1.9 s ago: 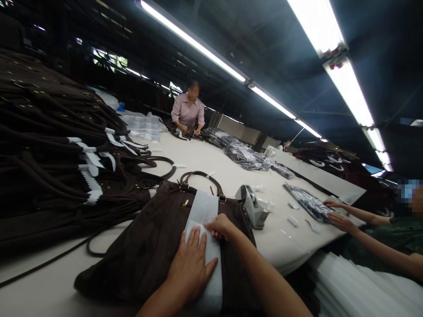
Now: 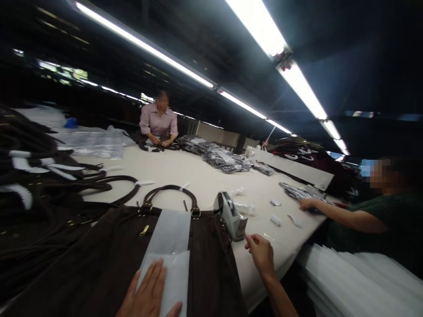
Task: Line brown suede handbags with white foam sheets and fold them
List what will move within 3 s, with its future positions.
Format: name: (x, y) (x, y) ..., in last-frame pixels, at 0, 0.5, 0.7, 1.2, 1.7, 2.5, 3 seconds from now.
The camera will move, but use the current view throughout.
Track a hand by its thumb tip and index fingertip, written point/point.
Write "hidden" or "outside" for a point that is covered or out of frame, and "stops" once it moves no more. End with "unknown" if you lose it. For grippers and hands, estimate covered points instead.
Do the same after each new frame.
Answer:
piece of clear tape: (263, 236) (155, 258) (155, 261) (156, 264) (158, 263) hidden hidden
left hand: (179, 303)/(168, 268) (177, 300)/(164, 268) (173, 302)/(164, 267) (174, 304)/(164, 269) (176, 305)/(162, 273) (172, 307)/(161, 271) outside/(160, 280)
right hand: (245, 231)/(244, 240) (161, 240)/(166, 243) (164, 245)/(168, 245) (162, 255)/(163, 253) (162, 271)/(173, 266) (161, 257)/(161, 239) outside/(173, 301)

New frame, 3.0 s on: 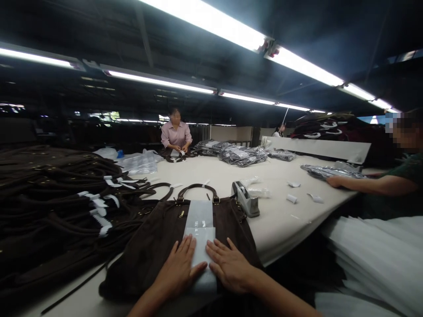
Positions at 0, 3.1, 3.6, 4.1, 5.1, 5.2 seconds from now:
brown suede handbag with white foam band: (192, 242) (190, 199) (189, 202) (181, 182) (189, 190) (188, 188)
left hand: (207, 262)/(196, 240) (161, 191)/(158, 206) (150, 192)/(145, 207) (140, 166)/(136, 174) unknown

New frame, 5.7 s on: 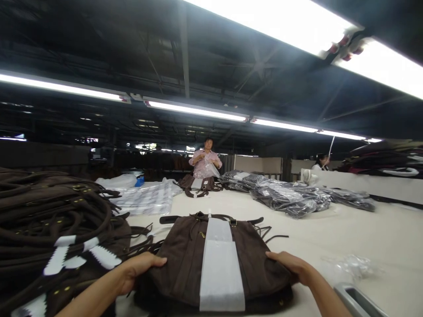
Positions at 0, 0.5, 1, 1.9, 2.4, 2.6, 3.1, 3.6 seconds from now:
brown suede handbag with white foam band: (217, 262) (219, 266) (220, 264) (216, 255) (216, 253) (216, 254) (216, 256) (214, 252)
left hand: (171, 260)/(168, 265) (166, 260)/(168, 265) (168, 263)/(163, 270) (162, 268)/(166, 264) (169, 265)/(167, 258) (166, 267)/(169, 262) (159, 287)/(167, 267) (162, 279)/(166, 268)
right hand: (267, 252)/(267, 266) (270, 258)/(272, 266) (270, 264)/(270, 267) (268, 251)/(267, 254) (272, 250)/(270, 253) (273, 250)/(270, 254) (274, 251)/(272, 254) (234, 294)/(231, 255)

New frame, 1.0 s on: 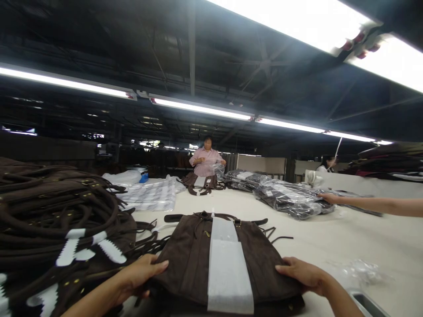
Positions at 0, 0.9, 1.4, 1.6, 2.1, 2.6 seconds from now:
brown suede handbag with white foam band: (223, 262) (219, 253) (220, 252) (220, 253) (220, 255) (218, 250)
left hand: (173, 259)/(168, 266) (168, 263)/(171, 260) (174, 261)/(172, 254) (171, 263)/(173, 258) (164, 282)/(172, 263) (167, 275)/(171, 264)
right hand: (274, 265)/(274, 267) (272, 252)/(270, 255) (275, 251)/(273, 254) (276, 251)/(274, 254) (278, 252)/(276, 255) (237, 293)/(235, 254)

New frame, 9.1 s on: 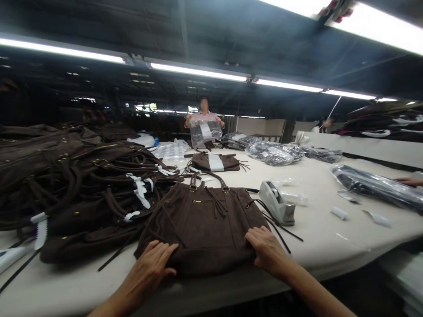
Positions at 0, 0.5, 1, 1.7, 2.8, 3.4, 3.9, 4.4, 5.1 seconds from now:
brown suede handbag with tassels: (202, 225) (218, 209) (210, 229) (206, 230) (213, 214) (209, 213) (209, 196) (210, 225) (205, 216)
left hand: (174, 268)/(178, 249) (193, 200)/(187, 202) (185, 225)/(177, 225) (172, 249)/(190, 250) (191, 218)/(203, 212) (197, 220)/(200, 213) (187, 193)/(199, 187) (182, 230)/(201, 224) (169, 221)/(185, 211)
right hand: (249, 260)/(249, 248) (246, 207)/(252, 213) (241, 222)/(251, 220) (253, 241)/(245, 240) unknown

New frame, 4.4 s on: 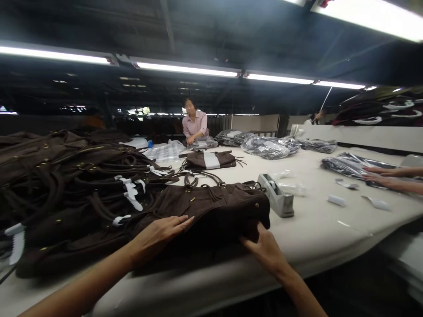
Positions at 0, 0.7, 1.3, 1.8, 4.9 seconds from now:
brown suede handbag with tassels: (205, 220) (201, 211) (204, 212) (204, 211) (202, 214)
left hand: (175, 228)/(196, 220) (162, 219)/(179, 208) (165, 224)/(179, 224) (165, 247)/(171, 233) unknown
right hand: (243, 234)/(246, 228) (233, 207)/(226, 207) (229, 204)/(227, 196) (240, 217)/(223, 203) (272, 226)/(249, 220)

